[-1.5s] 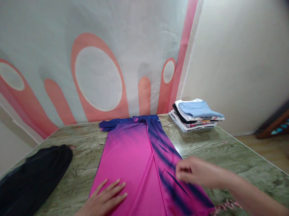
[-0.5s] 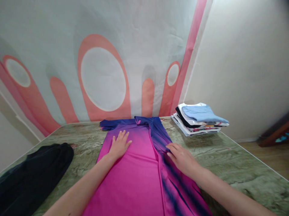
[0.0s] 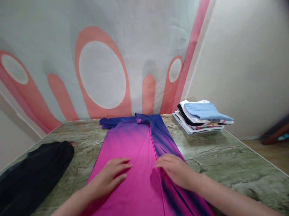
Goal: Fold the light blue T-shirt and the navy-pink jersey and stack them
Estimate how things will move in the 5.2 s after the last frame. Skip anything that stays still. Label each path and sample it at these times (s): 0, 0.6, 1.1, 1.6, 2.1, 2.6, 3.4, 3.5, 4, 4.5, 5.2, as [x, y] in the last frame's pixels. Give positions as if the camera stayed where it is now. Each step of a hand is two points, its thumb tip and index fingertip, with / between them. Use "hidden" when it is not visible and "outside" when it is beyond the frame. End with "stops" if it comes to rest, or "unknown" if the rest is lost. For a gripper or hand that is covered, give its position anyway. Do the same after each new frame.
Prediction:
navy-pink jersey: [140, 156] [138, 148] [138, 148] [138, 149] [138, 151] [138, 157] [138, 157] [138, 157] [137, 160] stops
left hand: [125, 173]/[132, 164] [141, 122]/[142, 119] [139, 119]/[139, 116] [143, 118]/[141, 115] [143, 121]/[140, 116] [163, 130]/[161, 123] outside outside/[175, 213] outside [171, 212]/[174, 210] outside
right hand: [162, 170]/[155, 172] [155, 169]/[159, 170] [157, 163]/[157, 167] [153, 188]/[159, 184] [148, 196]/[154, 200] [162, 146]/[157, 138] [160, 156]/[155, 148] [161, 161]/[155, 152] [168, 155]/[161, 153] stops

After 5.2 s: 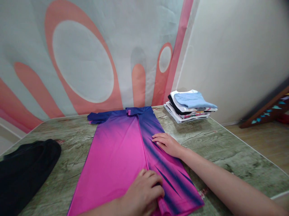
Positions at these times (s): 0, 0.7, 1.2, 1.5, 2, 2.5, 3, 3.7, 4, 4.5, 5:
navy-pink jersey: [130, 151] [130, 146] [130, 146] [130, 146] [130, 146] [130, 146] [130, 146] [130, 146] [130, 146] [130, 139] [131, 137]
left hand: [158, 201]/[165, 199] [157, 190]/[166, 187] [149, 124]/[148, 118] [148, 128]/[148, 121] [152, 137]/[152, 129] [153, 140]/[155, 130] [149, 170]/[153, 154] [145, 127]/[147, 121] [146, 129]/[147, 123] [126, 114]/[125, 112] [133, 110]/[131, 106]
right hand: [158, 143]/[152, 141] [158, 145]/[153, 144] [148, 159]/[144, 146] [149, 158]/[145, 147] [150, 129]/[148, 124] [144, 121]/[143, 117] [144, 121]/[143, 118] [145, 157]/[140, 145] [146, 150]/[138, 150] [143, 123]/[140, 120] [144, 121]/[141, 119]

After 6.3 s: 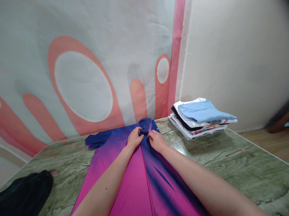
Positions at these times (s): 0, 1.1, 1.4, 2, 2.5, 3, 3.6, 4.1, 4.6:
navy-pink jersey: [132, 166] [132, 162] [132, 161] [135, 160] [134, 160] [136, 160] [134, 162] stops
right hand: [150, 138]/[147, 138] [146, 141]/[143, 138] [146, 141]/[143, 138] [153, 137]/[149, 133] [154, 136]/[150, 133] [154, 136]/[150, 135] [152, 137]/[147, 137] [151, 137]/[147, 137] [151, 138]/[145, 136]

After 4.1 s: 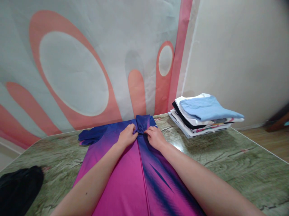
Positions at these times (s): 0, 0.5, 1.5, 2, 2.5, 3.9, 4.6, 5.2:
left hand: [136, 133]/[136, 132] [138, 132]/[137, 130] [139, 134]/[142, 127] [137, 128]/[138, 125] [135, 129]/[138, 123] [139, 123]/[138, 126] [150, 129]/[147, 122] outside
right hand: [149, 135]/[144, 134] [149, 135]/[142, 132] [152, 133]/[147, 133] [150, 135]/[143, 130] [151, 133]/[144, 131] [150, 134]/[145, 132] [154, 132]/[150, 131] [142, 143]/[137, 138]

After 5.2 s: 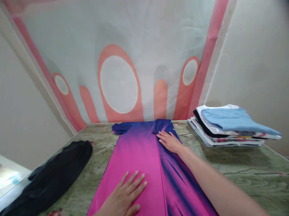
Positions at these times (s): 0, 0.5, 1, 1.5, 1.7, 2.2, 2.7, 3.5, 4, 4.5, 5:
navy-pink jersey: [149, 159] [149, 159] [147, 157] [145, 155] [144, 155] [151, 154] [155, 157] [152, 162] [157, 162] [160, 167] [161, 169]
left hand: [141, 210]/[148, 185] [107, 137]/[109, 137] unknown
right hand: [162, 139]/[158, 134] [142, 163]/[140, 165] [139, 170]/[133, 172] [140, 171]/[134, 171] [140, 171]/[135, 172] [140, 170]/[136, 171] [145, 165]/[138, 164] [153, 124]/[157, 125] [159, 122]/[159, 121] [169, 134]/[165, 134] [171, 146]/[167, 145]

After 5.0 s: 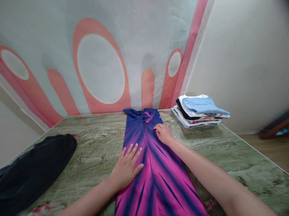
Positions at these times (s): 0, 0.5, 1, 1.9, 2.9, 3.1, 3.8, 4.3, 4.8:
navy-pink jersey: [150, 149] [146, 146] [146, 146] [149, 149] [144, 137] [143, 137] [146, 138] stops
left hand: [142, 166]/[144, 151] [148, 177]/[151, 177] [149, 179]/[155, 169] [143, 159]/[148, 149] [137, 123]/[136, 119] [137, 123]/[136, 119] [138, 123]/[136, 118] [139, 123]/[137, 118] [139, 123]/[139, 118]
right hand: [158, 131]/[154, 130] [146, 113]/[149, 113] [149, 113]/[150, 112] [146, 141]/[142, 139] [135, 114]/[135, 113] [135, 111]/[136, 109] [146, 113]/[150, 112] stops

